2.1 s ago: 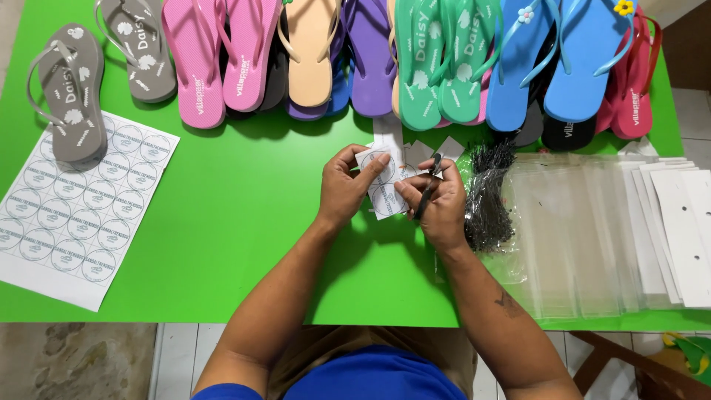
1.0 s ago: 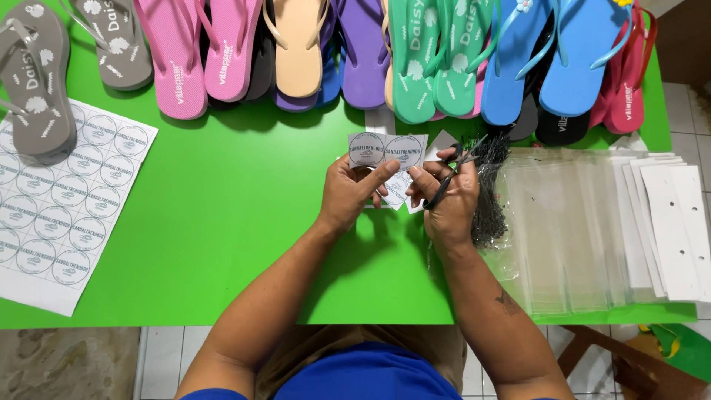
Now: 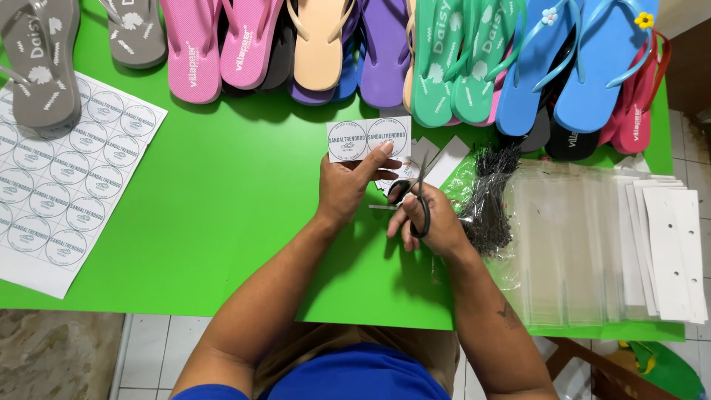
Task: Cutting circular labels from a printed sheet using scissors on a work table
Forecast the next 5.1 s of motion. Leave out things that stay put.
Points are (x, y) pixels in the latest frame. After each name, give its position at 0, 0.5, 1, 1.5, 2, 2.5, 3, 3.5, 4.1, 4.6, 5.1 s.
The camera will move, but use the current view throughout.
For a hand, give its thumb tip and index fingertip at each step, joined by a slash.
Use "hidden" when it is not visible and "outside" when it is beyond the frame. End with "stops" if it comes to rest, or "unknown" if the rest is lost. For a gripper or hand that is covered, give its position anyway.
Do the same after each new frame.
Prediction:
paper strip with two round labels: (369, 139) (381, 147) (383, 148) (383, 148) (382, 147) (381, 147) (379, 147) (379, 147) (373, 154) stops
left hand: (390, 146)/(386, 146) (401, 159)/(397, 154) stops
right hand: (407, 192)/(391, 197) (396, 200)/(392, 218) (396, 198)/(393, 219) (394, 197)/(393, 220) (393, 195)/(393, 223) (390, 195)/(394, 226) (390, 195)/(395, 224) (388, 195)/(394, 226) (382, 202)/(392, 227) stops

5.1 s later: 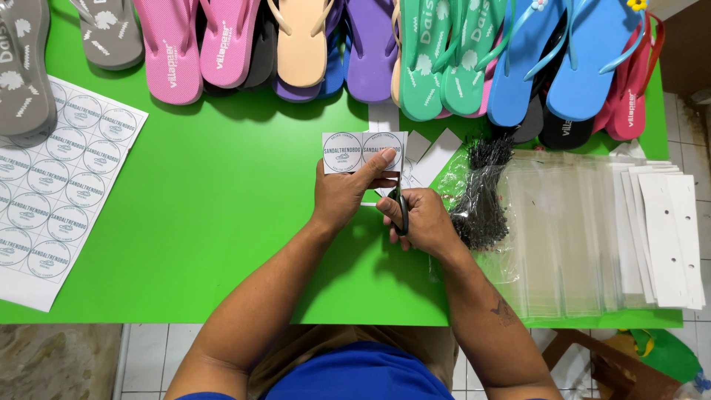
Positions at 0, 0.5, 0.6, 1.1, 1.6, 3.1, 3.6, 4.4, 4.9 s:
black-handled scissors: (399, 196) (401, 196) (401, 196) (401, 196) (403, 196) (405, 196) (405, 196) (428, 180) (458, 174)
paper strip with two round labels: (364, 152) (365, 153) (367, 153) (367, 153) (370, 155) (373, 157) (374, 157) (369, 155) (396, 151)
right hand: (375, 198)/(387, 223) (377, 196)/(388, 223) (377, 197)/(388, 222) (377, 195)/(388, 222) (379, 194)/(390, 219) (383, 190)/(391, 217) (381, 189)/(392, 218) (396, 183)/(412, 164) (422, 169)/(449, 152)

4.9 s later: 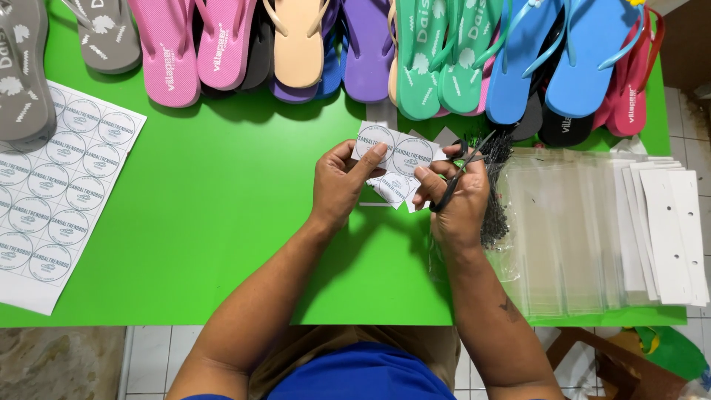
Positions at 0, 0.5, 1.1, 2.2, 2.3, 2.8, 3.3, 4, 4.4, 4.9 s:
black-handled scissors: (457, 173) (451, 172) (396, 200) stops
paper strip with two round labels: (393, 151) (383, 130) (396, 142) (402, 149) (402, 149) (400, 148) (400, 147) (397, 146) (395, 146) (393, 150)
left hand: (389, 145)/(383, 151) (371, 135)/(366, 143) (383, 145)/(378, 156) (388, 154)/(382, 163) (389, 155)/(382, 164) (387, 154)/(381, 163) (387, 152)/(381, 162) (385, 151)/(380, 161) (383, 150)/(379, 160) (379, 144)/(375, 151)
right hand: (420, 168)/(447, 151) (442, 166)/(421, 169) (379, 203)/(376, 220) (377, 198)/(381, 220) (377, 198)/(382, 221) (376, 196)/(382, 224) (375, 195)/(383, 226) (373, 196)/(385, 227) (372, 198)/(386, 227) (369, 202)/(382, 228)

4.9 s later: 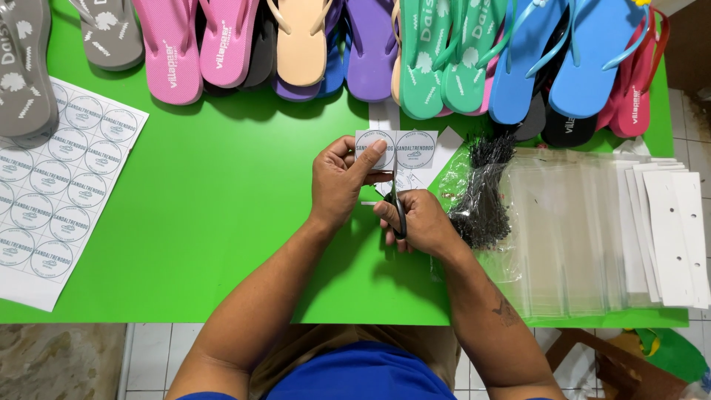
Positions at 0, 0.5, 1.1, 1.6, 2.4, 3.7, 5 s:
black-handled scissors: (396, 198) (400, 198) (401, 198) (401, 198) (398, 200) (399, 200) (412, 182)
left hand: (382, 143)/(377, 150) (390, 152)/(384, 158) (392, 150)/(385, 158) (394, 149)/(387, 158) (392, 150)/(385, 155) (391, 152)/(383, 158) (390, 164)/(383, 128)
right hand: (372, 201)/(384, 228) (378, 194)/(386, 222) (377, 194)/(386, 223) (376, 195)/(386, 225) (373, 197)/(386, 226) (375, 196)/(389, 225) (379, 192)/(399, 157)

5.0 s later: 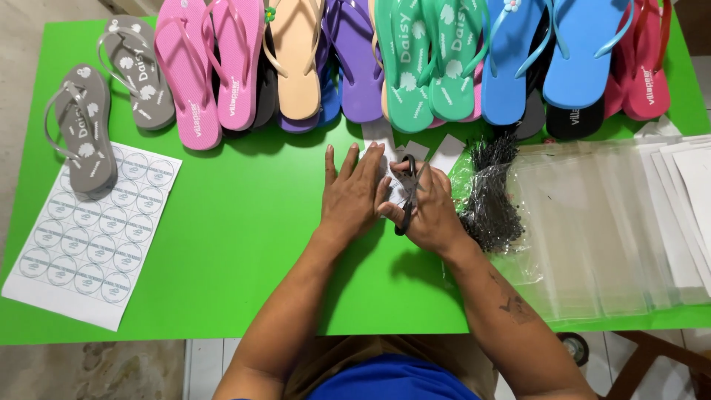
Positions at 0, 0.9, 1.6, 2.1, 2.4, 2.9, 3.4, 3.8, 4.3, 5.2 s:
black-handled scissors: (409, 193) (406, 198) (438, 188) (473, 174) (465, 174) (460, 175) (392, 217) (402, 213) stops
paper strip with two round labels: (378, 138) (361, 159) (374, 164) (413, 166) (402, 165) (398, 164) (366, 147) (383, 160) (394, 166) (395, 166)
left hand: (390, 179)/(381, 146) (366, 170)/(344, 163) (368, 176)/(369, 180) (380, 175)/(380, 163) (394, 178)/(386, 169) (390, 172)/(385, 171) (363, 157)/(359, 158) (380, 166)/(377, 171) (388, 172)/(383, 179) (388, 172)/(383, 180)
right hand: (376, 206)/(396, 171) (372, 210)/(397, 179) (401, 191)/(416, 166) (441, 163)/(469, 151) (428, 168)/(457, 153) (425, 171)/(450, 153) (377, 224)/(389, 250) (384, 215)/(386, 229) (382, 212)/(390, 233) (381, 210)/(391, 234)

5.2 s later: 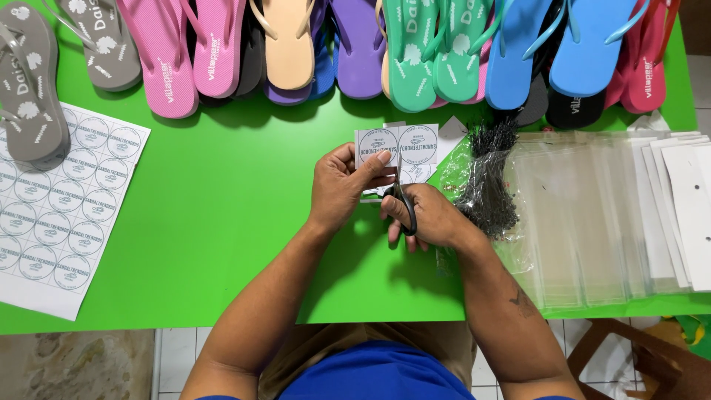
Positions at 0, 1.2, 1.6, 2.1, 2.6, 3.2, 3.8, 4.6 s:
paper strip with two round labels: (398, 147) (391, 141) (391, 141) (383, 145) (388, 152) (388, 152) (385, 151) (387, 157)
left hand: (389, 153)/(382, 161) (387, 149)/(380, 156) (384, 148)/(379, 153) (375, 143)/(370, 147) (380, 148)/(376, 153) (380, 148)/(374, 153) (376, 145)/(374, 149) (383, 149)/(380, 155)

